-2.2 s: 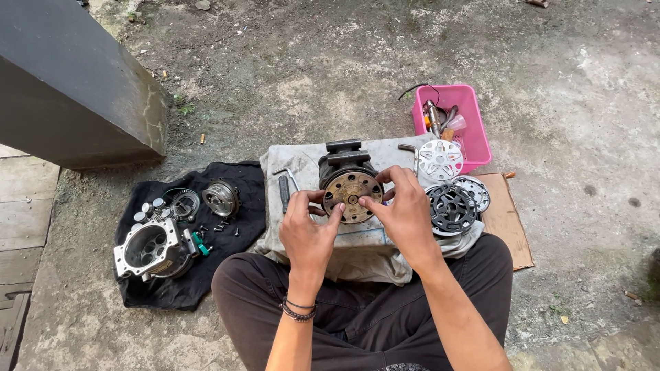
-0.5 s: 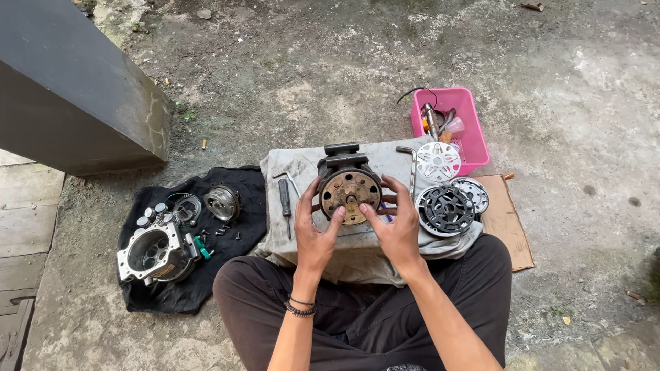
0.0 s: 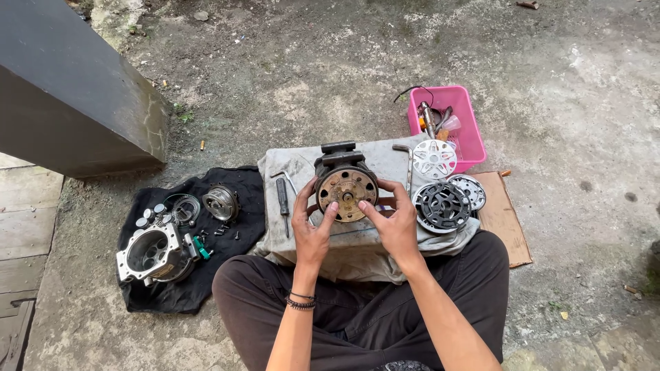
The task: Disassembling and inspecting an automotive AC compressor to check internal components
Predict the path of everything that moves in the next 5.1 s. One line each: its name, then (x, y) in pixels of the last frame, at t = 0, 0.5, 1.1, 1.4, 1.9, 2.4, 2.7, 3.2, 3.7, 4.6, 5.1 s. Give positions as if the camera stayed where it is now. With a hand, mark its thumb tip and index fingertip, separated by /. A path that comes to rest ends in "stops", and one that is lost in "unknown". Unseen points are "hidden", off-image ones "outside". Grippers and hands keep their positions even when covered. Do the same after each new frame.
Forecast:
dark round metal gasket with cutouts: (443, 206) (443, 206) (443, 206) (443, 206) (443, 206) (443, 206) (443, 206) (447, 205) (456, 205) (391, 257) (380, 269)
left hand: (339, 204)/(319, 177) (337, 204)/(318, 178) (337, 207)/(318, 178) (335, 209)/(319, 178) (334, 208)/(317, 180) (320, 224)/(307, 201) (326, 232)/(322, 214) (329, 240)/(325, 228) (330, 245)/(329, 233) (375, 258)/(375, 259) (369, 263)/(377, 257)
right hand: (359, 203)/(376, 181) (359, 204)/(376, 183) (360, 202)/(375, 185) (362, 207)/(376, 185) (369, 213)/(377, 192) (421, 227)/(423, 219) (458, 222)/(458, 214) (452, 218)/(477, 205) (475, 215)/(477, 216) (410, 258)/(403, 257) (399, 268)/(402, 277)

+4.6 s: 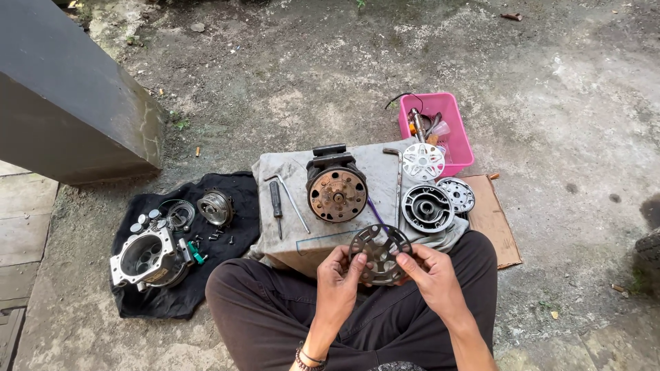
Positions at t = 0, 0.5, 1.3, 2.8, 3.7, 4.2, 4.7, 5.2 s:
dark round metal gasket with cutouts: (379, 255) (370, 267) (351, 252) (392, 260) (377, 256) (383, 246) (374, 248) (370, 251)
left hand: (365, 257)/(365, 259) (359, 263)/(367, 257) (351, 262)/(346, 256) (384, 269)/(372, 261) (367, 261)/(362, 263) (384, 262)/(385, 244) (376, 259)/(378, 246) (360, 258)/(362, 258)
right hand: (399, 258)/(392, 257) (389, 268)/(392, 277) (411, 264)/(419, 268) (392, 270)/(391, 265) (421, 253)/(421, 246) (389, 272)/(384, 251) (384, 254)/(387, 241) (405, 269)/(407, 256)

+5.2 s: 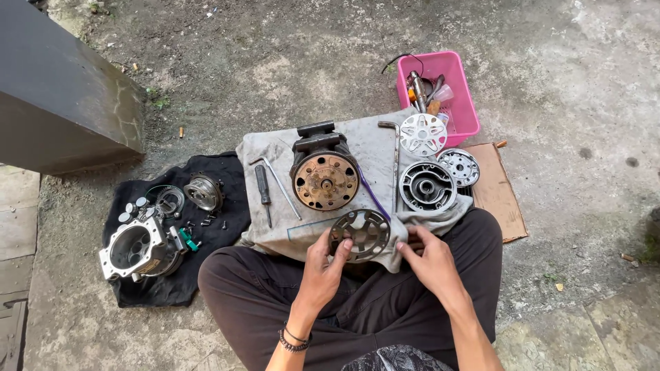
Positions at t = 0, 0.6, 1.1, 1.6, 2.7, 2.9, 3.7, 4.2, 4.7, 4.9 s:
dark round metal gasket with cutouts: (360, 236) (358, 237) (347, 219) (348, 208) (337, 196) (333, 189) stops
left hand: (350, 242)/(352, 241) (338, 237)/(349, 225) (312, 228)/(316, 205) (316, 227)/(317, 207) (309, 214)/(309, 204) (306, 208)/(305, 196) (303, 206)/(302, 195) (300, 199)/(302, 201) stops
right hand: (401, 247)/(403, 233) (385, 219)/(375, 207) (372, 208)/(377, 191) (381, 198)/(380, 192) (368, 195)/(368, 195) (365, 190)/(366, 191) stops

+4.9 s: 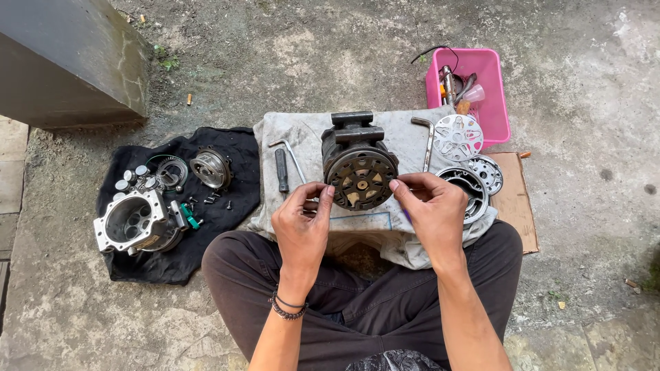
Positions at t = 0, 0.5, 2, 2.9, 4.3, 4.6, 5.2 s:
left hand: (328, 186)/(328, 189) (330, 186)/(327, 190) (330, 183)/(326, 186) (331, 181)/(329, 185) (331, 180)/(330, 186) (332, 179)/(329, 186) (337, 182)/(337, 179)

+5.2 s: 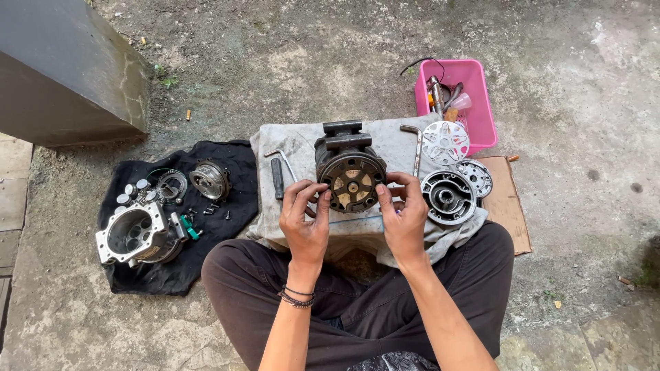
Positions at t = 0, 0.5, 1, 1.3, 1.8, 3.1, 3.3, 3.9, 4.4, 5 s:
left hand: (329, 188)/(329, 185) (345, 192)/(326, 186) (344, 186)/(323, 152) (347, 186)/(329, 154) (346, 188)/(330, 156) (332, 202)/(322, 162) (333, 203)/(322, 161) (333, 200)/(323, 161) (336, 191)/(322, 161) (338, 191)/(324, 169)
right hand: (381, 187)/(389, 177) (360, 188)/(386, 172) (363, 188)/(386, 172) (362, 185)/(380, 151) (361, 190)/(377, 163) stops

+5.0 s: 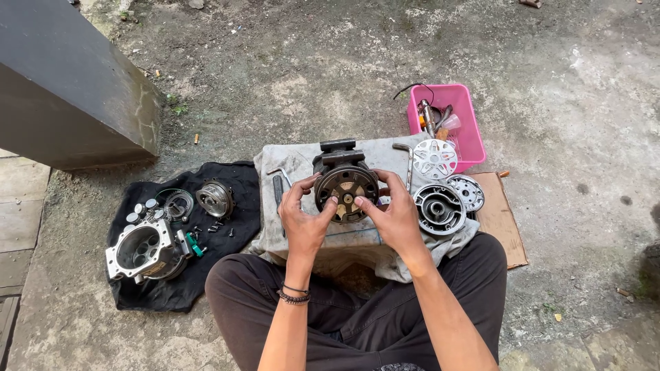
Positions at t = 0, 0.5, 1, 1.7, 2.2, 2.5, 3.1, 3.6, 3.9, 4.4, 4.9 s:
left hand: (335, 201)/(322, 181) (335, 199)/(321, 181) (337, 200)/(322, 182) (336, 197)/(323, 181) (329, 197)/(323, 182) (329, 197)/(323, 182) (326, 200)/(322, 183) (324, 210)/(317, 180) (311, 221)/(301, 195) (348, 256)/(343, 261) (367, 260)/(366, 256)
right hand: (355, 198)/(370, 174) (355, 197)/(371, 174) (356, 198)/(371, 173) (356, 197)/(370, 173) (362, 180)/(371, 178) (367, 183)/(370, 176) (369, 188)/(370, 174) (380, 196)/(378, 179) (406, 213)/(404, 214) (445, 239)/(455, 225) (444, 239)/(455, 224)

